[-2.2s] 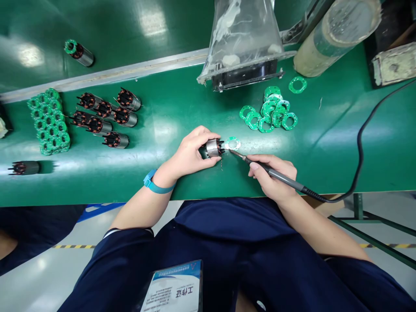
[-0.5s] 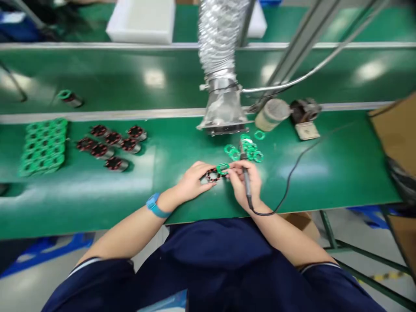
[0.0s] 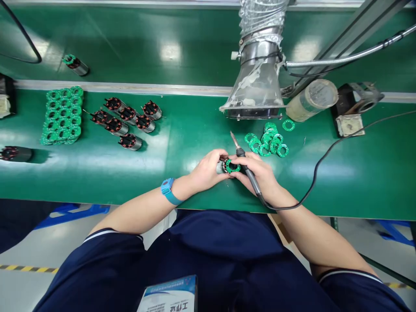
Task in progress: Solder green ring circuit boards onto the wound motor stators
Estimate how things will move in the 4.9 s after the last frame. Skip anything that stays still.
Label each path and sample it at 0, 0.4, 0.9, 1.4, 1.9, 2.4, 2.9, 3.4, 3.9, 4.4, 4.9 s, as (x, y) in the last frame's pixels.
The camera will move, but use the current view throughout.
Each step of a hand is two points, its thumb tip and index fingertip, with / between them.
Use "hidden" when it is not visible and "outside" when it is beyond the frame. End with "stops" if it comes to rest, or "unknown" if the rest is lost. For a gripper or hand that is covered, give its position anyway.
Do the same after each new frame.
soldering iron: (248, 171) (251, 170) (251, 168) (253, 169) (255, 169) (250, 170) (244, 170) (244, 173) (245, 178) (277, 188) (275, 191)
left hand: (233, 177)/(229, 157) (232, 177)/(229, 161) (233, 179)/(227, 160) (235, 179)/(229, 155) (235, 177)/(232, 157) (222, 166)/(221, 168) (227, 158)/(224, 159) (227, 162)/(226, 159) (224, 163)/(223, 165) (222, 171)/(222, 173) (221, 170)/(222, 172)
right hand: (231, 175)/(230, 164) (231, 173)/(235, 164) (231, 176)/(229, 162) (233, 175)/(234, 163) (234, 172)/(237, 161) (224, 187)/(237, 156) (231, 175)/(228, 161) (228, 186)/(226, 165) (231, 188)/(227, 170) (259, 183)/(255, 166) (252, 179)/(247, 169)

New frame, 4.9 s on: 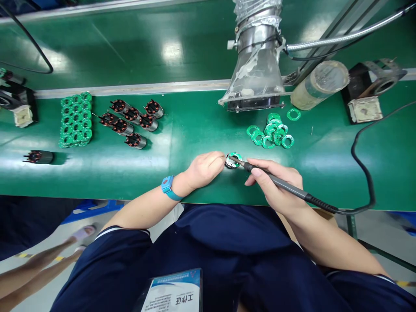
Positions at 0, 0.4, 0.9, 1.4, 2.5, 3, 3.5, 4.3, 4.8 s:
soldering iron: (276, 181) (276, 182) (252, 166) (251, 167) (252, 168) (253, 171) (252, 173) (253, 169) (254, 169)
left hand: (223, 164)/(224, 166) (222, 164)/(224, 166) (224, 165)/(224, 166) (225, 162)/(224, 162) (226, 164)/(224, 167) (226, 167)/(228, 165) (235, 185)/(231, 156) (228, 178)/(229, 174) (230, 168)/(230, 168)
right hand: (253, 171)/(247, 161) (254, 172)/(248, 162) (236, 170)/(231, 151) (235, 167)/(231, 152) (236, 169)/(231, 155) (234, 174)/(232, 154) (234, 174)/(236, 153) (243, 170)/(235, 155) (241, 169)/(235, 155)

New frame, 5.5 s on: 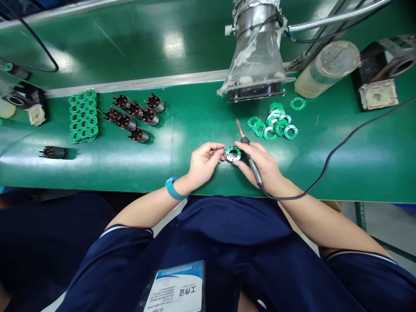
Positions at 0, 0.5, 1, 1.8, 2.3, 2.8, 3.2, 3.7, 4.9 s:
soldering iron: (252, 163) (275, 177) (270, 176) (255, 161) (253, 163) (251, 165) (250, 159) stops
left hand: (225, 150)/(224, 148) (224, 152)/(222, 154) (221, 155)/(223, 156) (221, 155)/(222, 156) (230, 156)/(223, 162) (226, 160)/(221, 162) (222, 154)/(224, 158) (219, 154)/(220, 157) (219, 160)/(220, 157)
right hand: (237, 161)/(236, 143) (253, 172)/(249, 156) (247, 170)/(243, 158) (235, 165)/(230, 146) unknown

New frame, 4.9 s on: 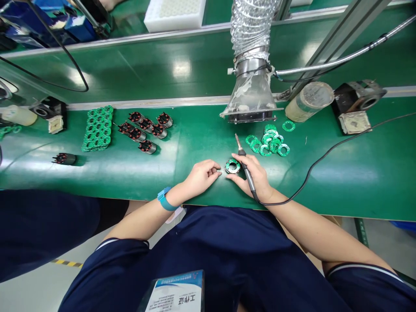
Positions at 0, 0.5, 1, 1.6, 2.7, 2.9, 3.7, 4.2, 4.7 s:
soldering iron: (247, 172) (247, 174) (246, 173) (248, 175) (271, 188) (268, 188) (268, 184) (245, 170) (247, 167)
left hand: (220, 172)/(221, 170) (234, 173)/(231, 161) (232, 173)/(230, 159) (233, 170)/(227, 170) (228, 165)/(224, 167) (228, 165)/(224, 167) (228, 165)/(224, 167) (228, 165)/(223, 168) (227, 167)/(220, 166)
right hand: (228, 177)/(234, 156) (232, 172)/(235, 159) (231, 171)/(236, 157) (237, 172)/(237, 158) (252, 183)/(251, 166) (250, 181)/(245, 172) (251, 179)/(247, 165) (232, 172)/(226, 158) (232, 171)/(229, 157)

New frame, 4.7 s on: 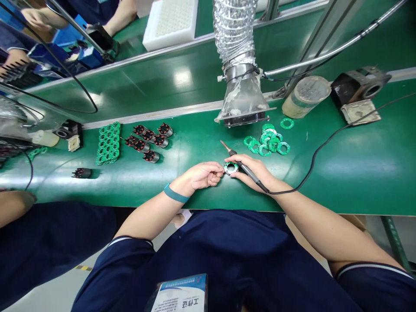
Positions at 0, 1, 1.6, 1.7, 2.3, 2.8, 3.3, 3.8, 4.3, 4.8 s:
soldering iron: (246, 169) (258, 175) (293, 158) (295, 159) (261, 174) (258, 173) (249, 172) (237, 177) (244, 173) (246, 174)
wound motor stator: (231, 170) (231, 168) (191, 100) (189, 92) (154, 111) stops
green ring circuit board: (231, 167) (231, 166) (191, 97) (189, 89) (151, 109) stops
wound motor stator: (165, 130) (165, 130) (165, 130) (165, 130) (165, 131) (196, 142) (194, 154) (219, 174) stops
wound motor stator: (161, 140) (161, 140) hidden hidden hidden (171, 138) stops
green ring circuit board: hidden hidden (282, 147) (284, 149) (248, 169) (242, 166) (238, 166) hidden hidden hidden
left hand: (225, 171)/(219, 170) (234, 183)/(223, 156) (198, 107)/(189, 102) (195, 98)/(186, 93) (173, 135)/(162, 121) (197, 148)/(197, 138) (198, 160)/(198, 145) (225, 183)/(222, 163) (229, 183)/(223, 164) (223, 182)/(226, 170)
right hand: (231, 174)/(227, 161) (242, 175)/(244, 157) (280, 157)/(285, 148) (281, 156)/(285, 147) (249, 175)/(250, 165) (246, 175)/(245, 165) (239, 172)/(239, 165) (228, 179)/(225, 173) (236, 172)/(230, 167) (237, 174)/(233, 167)

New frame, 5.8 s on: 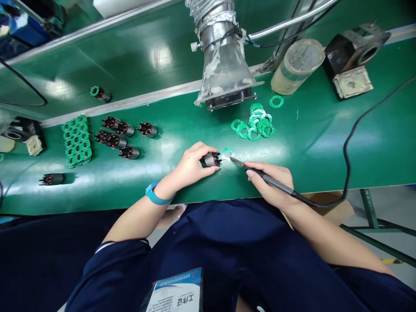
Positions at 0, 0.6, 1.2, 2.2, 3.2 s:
soldering iron: (268, 178) (264, 177) (265, 178) (273, 173) (238, 163)
left hand: (217, 167)/(218, 153) (217, 167)/(219, 153) (218, 167)/(219, 153) (218, 167)/(219, 153) (228, 172)/(220, 155)
right hand: (249, 173)/(245, 164) (244, 171)/(238, 164) (245, 172)/(239, 165) (257, 169)/(257, 150) (222, 169)/(218, 158)

